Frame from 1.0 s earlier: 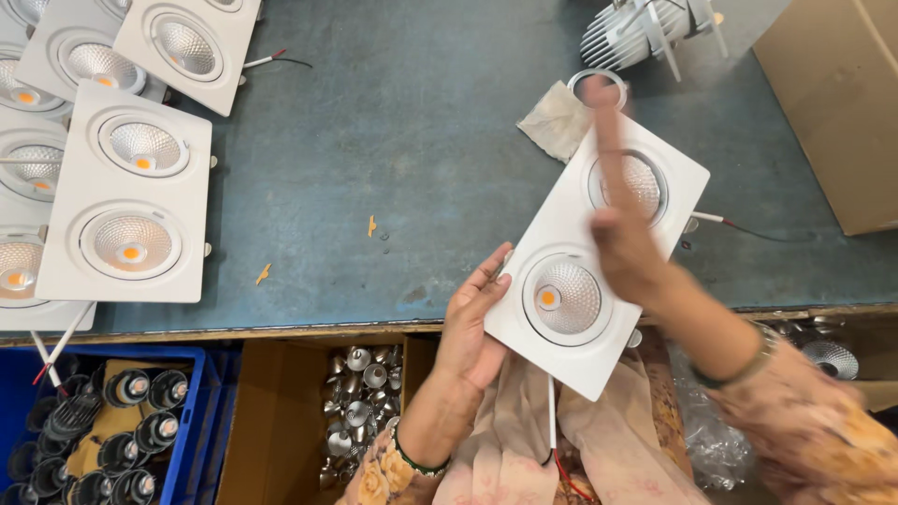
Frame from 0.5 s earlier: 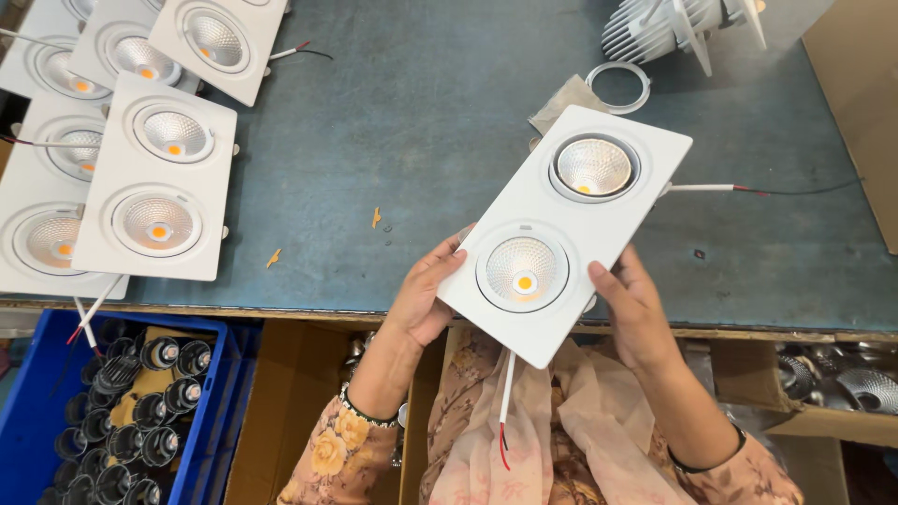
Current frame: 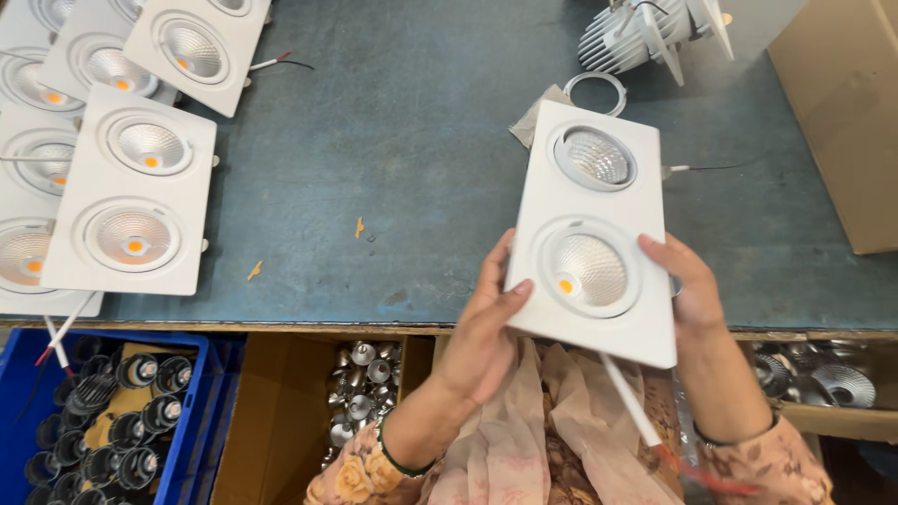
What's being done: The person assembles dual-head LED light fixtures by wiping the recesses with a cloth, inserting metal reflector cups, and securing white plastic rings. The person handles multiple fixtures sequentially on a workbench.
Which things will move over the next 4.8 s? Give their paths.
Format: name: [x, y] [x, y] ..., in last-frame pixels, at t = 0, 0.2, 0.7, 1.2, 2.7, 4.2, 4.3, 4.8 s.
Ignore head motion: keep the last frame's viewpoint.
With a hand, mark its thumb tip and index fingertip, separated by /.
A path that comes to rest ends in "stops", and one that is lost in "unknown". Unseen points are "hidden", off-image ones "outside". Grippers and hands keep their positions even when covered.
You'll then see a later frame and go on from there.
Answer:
white dual-head LED fixture: [591, 231] [614, 225] [600, 235] [592, 241] [491, 324] [510, 252] [493, 251] [463, 251]
white plastic ring: [595, 95] [595, 95] [595, 95] [595, 95] [595, 95] [595, 95] [595, 95] [671, 135]
left hand: [522, 285]/[518, 237] [549, 284]/[549, 234] [577, 317]/[552, 258] [558, 320]/[542, 259] [475, 408]/[475, 337] [461, 271]/[474, 251] [441, 265]/[456, 248] [414, 263]/[430, 246]
right hand: [645, 243]/[616, 230] [658, 237]/[628, 227] [647, 229]/[692, 181] [643, 244]/[668, 198] [565, 373]/[561, 345] [632, 141]/[638, 112] [635, 130]/[627, 97] [703, 124]/[686, 118]

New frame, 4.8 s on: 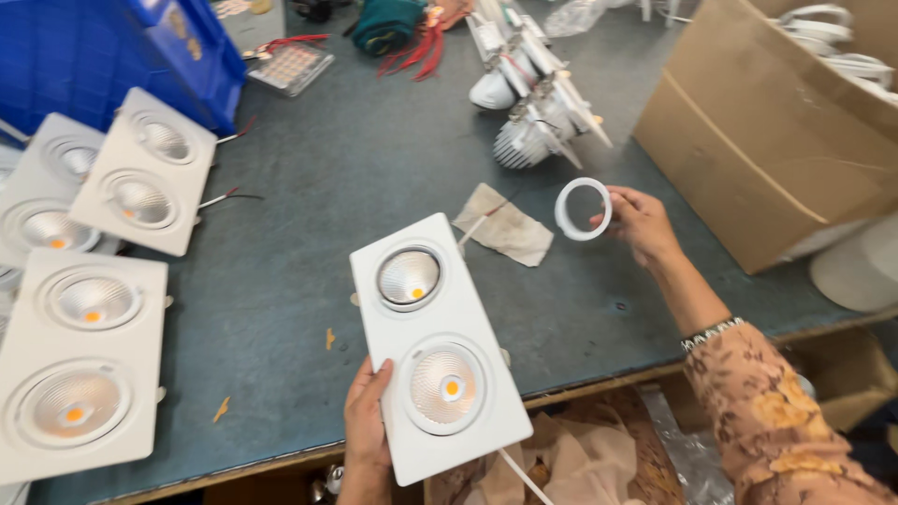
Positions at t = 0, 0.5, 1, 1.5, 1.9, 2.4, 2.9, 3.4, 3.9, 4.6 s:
white dual-head LED fixture: [432, 341] [432, 316] [422, 296] [443, 299] [492, 338] [504, 339] [502, 326] [504, 321] [515, 313] [518, 312]
white plastic ring: [584, 209] [610, 267] [615, 271] [623, 263] [530, 272] [520, 271] [527, 257] [518, 260] [523, 262] [524, 256]
left hand: [387, 363]/[399, 342] [393, 334]/[399, 312] [390, 313]/[399, 293] [412, 312]/[411, 291] [454, 326]/[463, 300] [467, 330]/[478, 302] [466, 318]/[475, 294] [470, 314]/[481, 292] [483, 304]/[493, 284] [485, 304]/[491, 284]
right hand: [605, 196]/[591, 193] [605, 300]/[584, 238] [609, 302]/[586, 236] [605, 286]/[603, 229] [532, 311]/[514, 238] [524, 306]/[506, 237] [525, 274]/[510, 224] [510, 283]/[506, 226] [509, 298]/[506, 215] [515, 280]/[505, 214]

